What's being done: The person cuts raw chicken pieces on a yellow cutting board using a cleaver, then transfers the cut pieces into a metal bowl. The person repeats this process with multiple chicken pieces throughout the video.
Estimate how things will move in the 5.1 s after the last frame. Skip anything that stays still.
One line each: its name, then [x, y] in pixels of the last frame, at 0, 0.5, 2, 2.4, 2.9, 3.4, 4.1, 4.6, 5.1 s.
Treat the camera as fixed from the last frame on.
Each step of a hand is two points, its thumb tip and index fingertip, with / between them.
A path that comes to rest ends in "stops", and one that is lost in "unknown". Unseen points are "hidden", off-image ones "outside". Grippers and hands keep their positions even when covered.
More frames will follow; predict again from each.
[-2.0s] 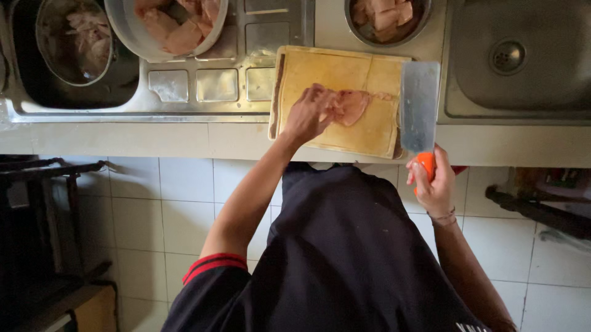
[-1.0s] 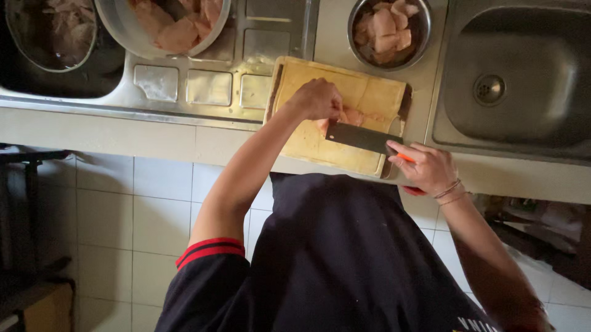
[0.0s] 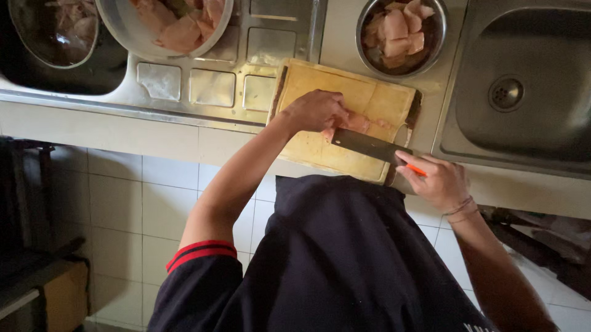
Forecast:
cleaver with orange handle: [380, 150] [368, 145] [398, 150] [408, 147] [388, 161] [417, 166] [402, 134] [438, 132] [433, 138]
raw chicken fillet: [349, 125] [344, 124] [342, 132] [347, 127] [349, 122] [355, 121] [356, 117] [360, 115] [361, 116]
left hand: [333, 124]/[343, 126] [340, 121]/[337, 114] [339, 124]/[345, 124] [329, 128]/[334, 125] [340, 122]/[328, 118] [346, 115]/[358, 101] [368, 102]/[367, 97] stops
right hand: [397, 172]/[397, 157] [386, 163]/[388, 151] [419, 173]/[419, 159] [430, 168]/[426, 183] [400, 183]/[395, 189] [423, 188]/[418, 190] [426, 158]/[421, 141] [463, 158]/[457, 142] [459, 162]/[451, 150]

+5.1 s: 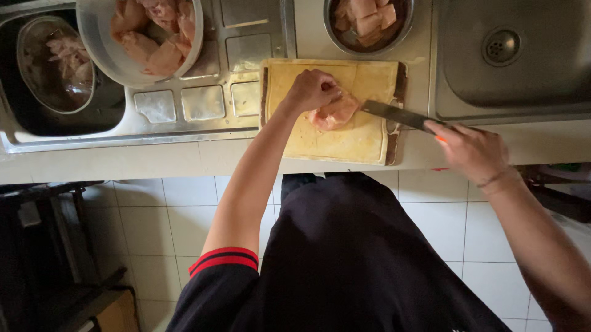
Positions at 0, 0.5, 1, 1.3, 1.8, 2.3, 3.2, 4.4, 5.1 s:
cleaver with orange handle: [408, 119] [406, 130] [383, 120] [378, 116] [389, 118] [430, 125] [372, 147] [374, 158] [353, 142]
raw chicken fillet: [334, 112] [337, 111] [331, 113] [331, 112] [334, 113] [336, 113] [344, 132] stops
left hand: [339, 93]/[334, 89] [347, 99]/[346, 95] [348, 98]/[346, 92] [350, 98]/[347, 92] [348, 91]/[345, 90] [348, 102]/[331, 100] [336, 115]/[330, 116] [335, 121]/[333, 109] [329, 118]/[322, 117]
right hand: [439, 138]/[429, 127] [430, 153]/[426, 138] [412, 139]/[402, 123] [407, 134]/[397, 121] [417, 136]/[408, 122] [440, 148]/[448, 136] [378, 171]/[383, 175] [382, 189]/[388, 192] [357, 165]/[363, 163]

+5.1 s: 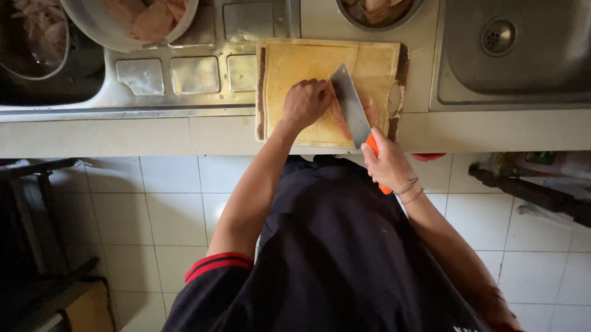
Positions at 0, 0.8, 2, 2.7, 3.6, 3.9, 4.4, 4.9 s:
cleaver with orange handle: [356, 122] [370, 129] [391, 153] [383, 149] [393, 157] [396, 157] [399, 156] [385, 153]
raw chicken fillet: [349, 113] [346, 114] [356, 104] [357, 107] [362, 109] stops
left hand: [331, 96]/[323, 94] [321, 95]/[315, 96] [358, 131]/[358, 125] [361, 130]/[360, 125] [361, 137]/[362, 130] [361, 138]/[361, 131] [360, 138]/[361, 132] [354, 144]/[355, 136]
right hand: [360, 146]/[365, 144] [382, 157]/[385, 153] [402, 182]/[405, 172] [393, 176]/[397, 165] [413, 184]/[410, 175] [420, 182]/[416, 171] [423, 181]/[420, 169] [410, 184]/[408, 173]

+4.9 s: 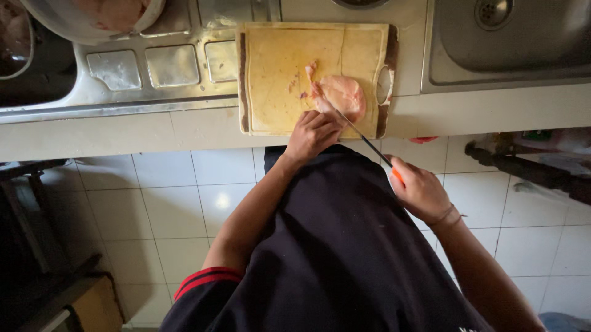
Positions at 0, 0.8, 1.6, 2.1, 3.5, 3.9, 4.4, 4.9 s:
cleaver with orange handle: [368, 142] [381, 155] [363, 136] [360, 134] [367, 135] [352, 121] [388, 167] [305, 93]
raw chicken fillet: [341, 100] [325, 105] [348, 95] [342, 93] [345, 92] [351, 92] [356, 80] [356, 80]
curved raw chicken strip: hidden hidden hidden hidden hidden hidden [285, 104] [244, 86]
left hand: [336, 132]/[338, 125] [328, 112]/[309, 98] [331, 109]/[324, 121] [331, 110]/[331, 116] [323, 109]/[327, 106] [320, 105]/[324, 106] [271, 96]/[282, 91] [229, 73]/[256, 74]
right hand: [394, 174]/[391, 162] [398, 186]/[399, 169] [384, 166]/[381, 150] [382, 160]/[377, 145] [384, 166]/[385, 152] [374, 152]/[371, 137] [405, 193]/[405, 177] [308, 117]/[309, 99]

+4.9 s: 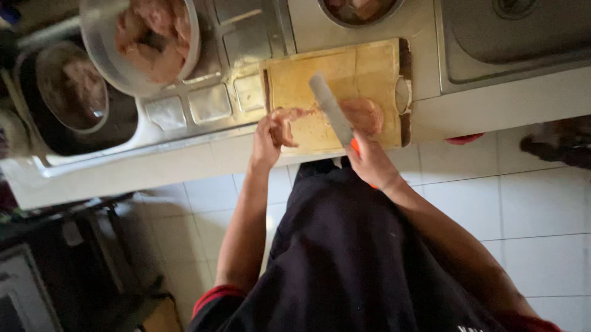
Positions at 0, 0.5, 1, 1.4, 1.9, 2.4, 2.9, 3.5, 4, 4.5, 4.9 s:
cleaver with orange handle: [339, 124] [378, 146] [449, 211] [514, 146] [436, 126] [391, 130] [351, 126] [354, 126] [354, 132] [363, 136] [338, 138]
raw chicken fillet: [363, 117] [363, 117] [349, 101] [350, 84] [373, 113] [333, 93] [331, 99] [338, 97] [338, 108] [328, 114] [321, 111]
curved raw chicken strip: [284, 126] [274, 68] [275, 82] stops
thick raw chicken strip: hidden hidden hidden hidden hidden hidden hidden hidden hidden [372, 133] [354, 124]
left hand: [271, 115]/[294, 113] [279, 69]/[270, 60] [372, 108]/[371, 102] [344, 106]/[357, 87] [380, 120]/[351, 112] [342, 105]/[324, 89] [339, 121]/[341, 114] [340, 121]/[340, 111] [341, 121]/[341, 117] [336, 126]/[336, 119] [326, 134]/[322, 122]
right hand: [344, 146]/[343, 130] [368, 174]/[377, 163] [412, 223]/[419, 222] [470, 178]/[480, 164] [428, 168]/[433, 161] [380, 170]/[390, 159] [363, 161]/[367, 143] [364, 159]/[370, 142] [362, 155]/[369, 135] [368, 166]/[375, 150] [347, 168]/[353, 155]

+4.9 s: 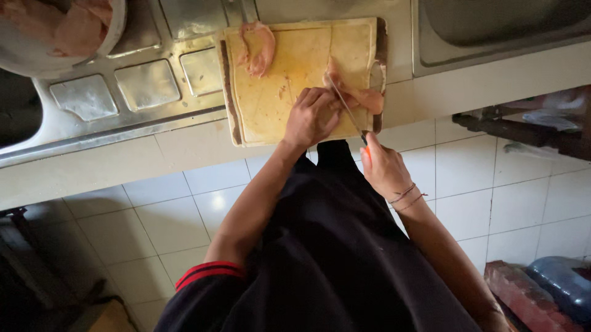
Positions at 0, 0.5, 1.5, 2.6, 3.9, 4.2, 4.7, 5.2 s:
cleaver with orange handle: [351, 117] [352, 120] [403, 168] [346, 134] [285, 139] [273, 127] [275, 143] [296, 131]
raw chicken fillet: [338, 89] [338, 89] [337, 77] stops
small raw chicken sliver: hidden hidden [313, 87] [300, 21] stops
thick raw chicken strip: [368, 100] [368, 100] [368, 100] [261, 119] [249, 111] [246, 109] [233, 128] [239, 97]
left hand: [337, 113]/[334, 100] [337, 110]/[334, 101] [317, 100]/[323, 91] [257, 138]/[250, 120] [249, 124]/[245, 115] [249, 121]/[244, 112] [236, 135]/[231, 124] [249, 110]/[235, 99]
right hand: [362, 150]/[367, 135] [363, 152]/[368, 136] [400, 197]/[404, 191] [354, 168]/[361, 162] [303, 167]/[303, 150] [289, 151]/[289, 135] [294, 168]/[295, 153] [307, 164]/[311, 151]

